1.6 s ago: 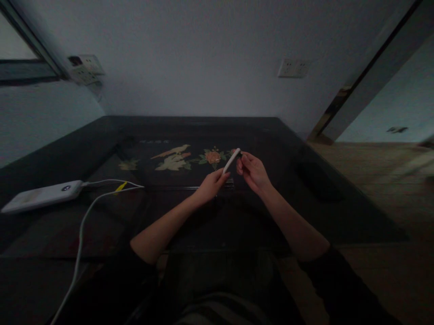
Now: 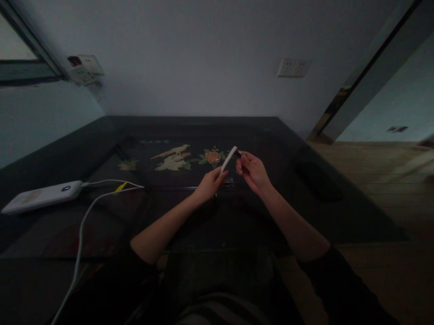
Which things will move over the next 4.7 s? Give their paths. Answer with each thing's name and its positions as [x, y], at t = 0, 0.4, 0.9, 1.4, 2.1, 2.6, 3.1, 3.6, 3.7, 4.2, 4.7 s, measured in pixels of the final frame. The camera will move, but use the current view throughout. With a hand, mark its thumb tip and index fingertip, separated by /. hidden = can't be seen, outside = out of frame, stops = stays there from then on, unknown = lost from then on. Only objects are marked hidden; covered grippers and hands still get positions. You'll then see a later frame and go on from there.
left hand: [228, 173]/[228, 177] [229, 174]/[230, 178] [235, 178]/[232, 185] [229, 172]/[226, 179] [234, 178]/[234, 181] [230, 173]/[227, 180] [230, 173]/[227, 179] [234, 177]/[232, 183] [232, 176]/[231, 182] [228, 173]/[226, 179] [235, 179]/[231, 185]

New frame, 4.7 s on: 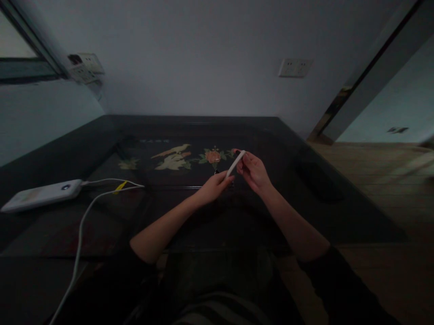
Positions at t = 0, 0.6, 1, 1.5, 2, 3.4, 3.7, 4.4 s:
white-handled small brush: [231, 169] [225, 165] [228, 167] [230, 168] [224, 164] [224, 164] [221, 159] [207, 164]
left hand: [235, 178]/[232, 184] [229, 172]/[226, 179] [232, 175]/[229, 181] [234, 176]/[230, 182] [228, 172]/[226, 178] [227, 171]/[225, 177] [223, 166]/[222, 167] [209, 162]/[213, 162]

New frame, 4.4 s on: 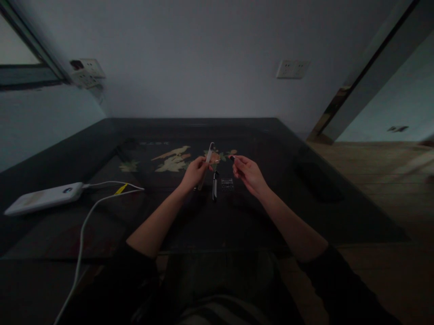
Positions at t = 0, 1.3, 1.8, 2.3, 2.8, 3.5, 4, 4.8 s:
white-handled small brush: [206, 166] [206, 183] [206, 191] [202, 196] stops
small dark razor cartridge: [231, 159] [227, 160] [226, 162] [223, 167] [221, 170] [224, 168] [227, 175] [227, 178]
left hand: [209, 163]/[212, 164] [210, 173]/[212, 174] [210, 180]/[211, 179] [222, 175]/[224, 165] [223, 173]/[225, 171] [223, 170]/[221, 167] [219, 178]/[223, 175] [225, 192]/[225, 179]
right hand: [233, 159]/[230, 159] [229, 162]/[227, 164] [228, 163]/[227, 164] [225, 168]/[224, 166] [221, 172]/[220, 170] [226, 167]/[228, 170] [231, 174]/[233, 176] [231, 179]/[231, 180]

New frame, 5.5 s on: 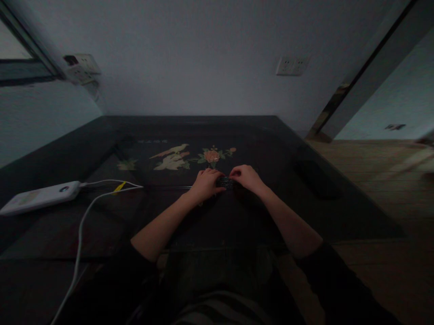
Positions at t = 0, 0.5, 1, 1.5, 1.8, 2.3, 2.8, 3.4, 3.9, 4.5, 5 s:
left hand: [223, 189]/[224, 178] [223, 190]/[225, 178] [223, 179]/[223, 177] [223, 183]/[224, 181] [223, 183]/[224, 182] [224, 183]/[225, 182] [224, 183]/[224, 182] [225, 184]/[224, 182] [225, 183]/[224, 182] [226, 184]/[224, 184] [224, 179]/[224, 179]
right hand: [231, 178]/[229, 178] [231, 176]/[231, 176] [230, 187]/[229, 177] [227, 191]/[227, 178] [228, 190]/[227, 179] [228, 191]/[228, 180] [227, 190]/[228, 180] [227, 191]/[228, 180] [227, 191]/[227, 180] [227, 191]/[227, 180] [231, 190]/[230, 179]

